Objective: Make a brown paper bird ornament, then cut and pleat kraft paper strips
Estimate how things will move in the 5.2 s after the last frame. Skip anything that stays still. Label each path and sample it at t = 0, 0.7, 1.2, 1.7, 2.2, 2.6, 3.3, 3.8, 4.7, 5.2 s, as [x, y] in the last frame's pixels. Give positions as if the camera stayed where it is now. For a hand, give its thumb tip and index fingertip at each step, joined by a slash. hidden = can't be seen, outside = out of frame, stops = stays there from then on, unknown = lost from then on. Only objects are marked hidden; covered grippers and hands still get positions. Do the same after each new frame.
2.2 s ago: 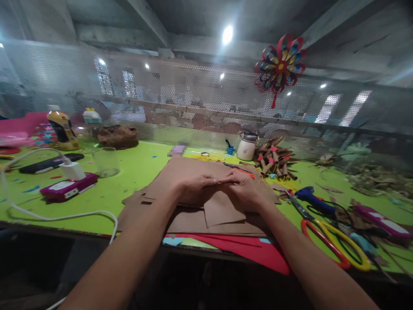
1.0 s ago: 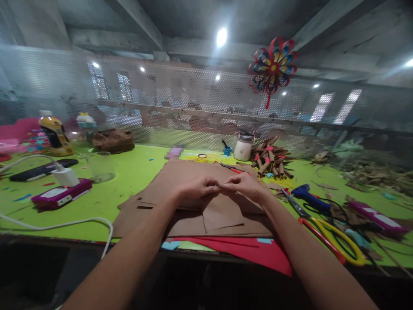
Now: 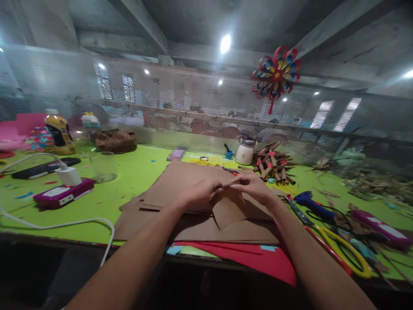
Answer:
small pleated kraft paper strip: [228, 207] [230, 210] [230, 208] [230, 206] [234, 210] [219, 191] [219, 208] [217, 214] [220, 213] [221, 213]
right hand: [233, 188]/[230, 186] [233, 186]/[234, 191] [230, 189]/[229, 193] [237, 182]/[239, 189] [236, 195]/[228, 187] [235, 187]/[229, 184] [227, 194]/[221, 191] [221, 195]/[213, 194] [224, 197]/[217, 192] [226, 196]/[224, 198]

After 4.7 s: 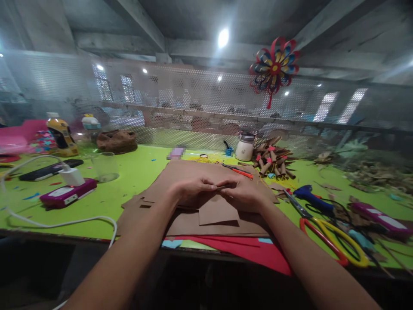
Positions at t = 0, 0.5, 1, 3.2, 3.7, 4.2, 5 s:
small pleated kraft paper strip: [218, 208] [219, 209] [217, 205] [219, 200] [219, 198] [215, 197] [213, 191]
left hand: [219, 190]/[223, 195] [221, 192]/[221, 198] [224, 192]/[220, 196] [214, 188]/[214, 191] [214, 179]/[211, 185] [212, 177]/[208, 183] [211, 172]/[209, 177]
right hand: [222, 193]/[215, 188] [223, 192]/[222, 194] [224, 191]/[229, 199] [224, 188]/[226, 195] [229, 184]/[232, 192] [224, 187]/[223, 191] [225, 182]/[221, 183]

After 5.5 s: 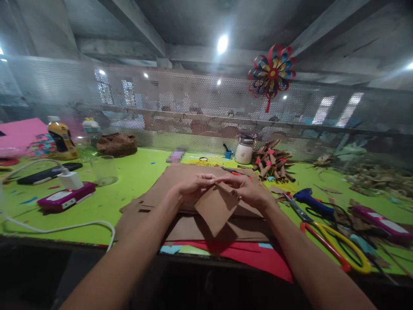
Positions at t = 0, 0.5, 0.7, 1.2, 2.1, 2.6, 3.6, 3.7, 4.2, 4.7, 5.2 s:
small pleated kraft paper strip: [216, 206] [221, 208] [218, 210] [216, 206] [221, 208] [225, 210] [224, 206] [223, 206] stops
right hand: [225, 192]/[217, 180] [227, 192]/[223, 198] [223, 193]/[222, 198] [226, 196]/[218, 193] [227, 190]/[220, 189] [231, 195]/[222, 184] [227, 188]/[231, 196] [226, 188]/[228, 195] [225, 188]/[227, 195] [228, 186]/[231, 194] [227, 187]/[230, 196]

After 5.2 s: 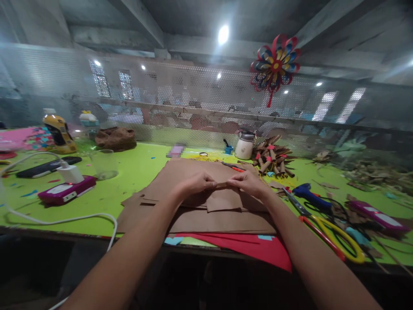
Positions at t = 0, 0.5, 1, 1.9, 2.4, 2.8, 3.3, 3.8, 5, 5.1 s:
small pleated kraft paper strip: [223, 197] [224, 198] [224, 199] [229, 201] [228, 205] [228, 203] [223, 197] [222, 192] [221, 184] [221, 197]
left hand: [220, 187]/[211, 194] [220, 187]/[212, 194] [220, 187]/[211, 194] [226, 188]/[222, 194] [225, 190]/[221, 195] [223, 190]/[220, 195] [219, 184]/[211, 191] [216, 179]/[209, 184] unknown
right hand: [228, 182]/[231, 190] [228, 182]/[232, 190] [228, 183]/[231, 189] [228, 185]/[234, 192] [225, 190]/[230, 198] [226, 187]/[234, 194] [229, 182]/[238, 190] [231, 172]/[237, 181] [229, 179]/[223, 181] [225, 185]/[223, 190]

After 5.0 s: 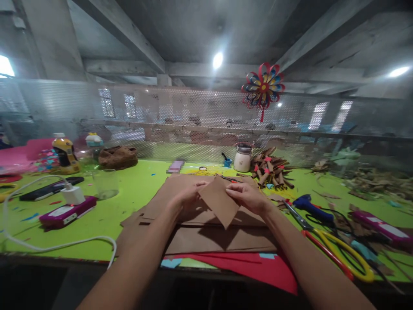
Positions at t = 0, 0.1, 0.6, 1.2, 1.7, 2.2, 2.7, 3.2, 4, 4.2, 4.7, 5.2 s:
small pleated kraft paper strip: [220, 200] [221, 213] [217, 220] [219, 218] [219, 218] [219, 218] [219, 217] [217, 219] [218, 214] stops
right hand: [227, 194]/[223, 197] [224, 200]/[223, 206] [223, 208]/[222, 212] [226, 211]/[224, 214] [230, 214]/[229, 215] [228, 212]/[228, 213] [230, 214]/[228, 215] [224, 206]/[223, 207] [227, 201]/[223, 201] [227, 201]/[226, 204] [227, 198]/[230, 205] [224, 204]/[223, 206]

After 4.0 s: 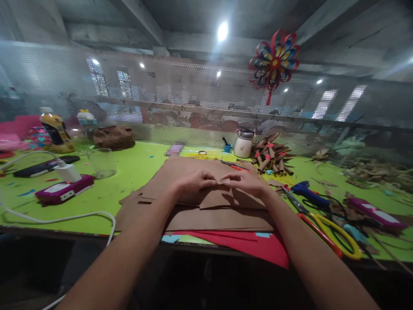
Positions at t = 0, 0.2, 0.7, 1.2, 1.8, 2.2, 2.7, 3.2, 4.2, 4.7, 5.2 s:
small pleated kraft paper strip: [216, 196] [218, 195] [220, 195] [217, 197] [220, 194] [222, 190] [233, 192] [219, 188] [217, 200] stops
left hand: [218, 185]/[217, 190] [218, 184]/[217, 189] [219, 184]/[219, 188] [220, 185]/[220, 189] [218, 185]/[213, 190] [213, 183]/[208, 189] [221, 186]/[223, 191] [210, 163]/[213, 169] [210, 193]/[213, 194] stops
right hand: [226, 184]/[222, 184] [226, 184]/[225, 187] [225, 181]/[228, 188] [222, 186]/[221, 189] [225, 184]/[226, 192] [230, 178]/[235, 188] [230, 185]/[222, 182] [228, 187]/[223, 187] [225, 194]/[223, 198] [233, 198]/[227, 197] [229, 197]/[229, 198]

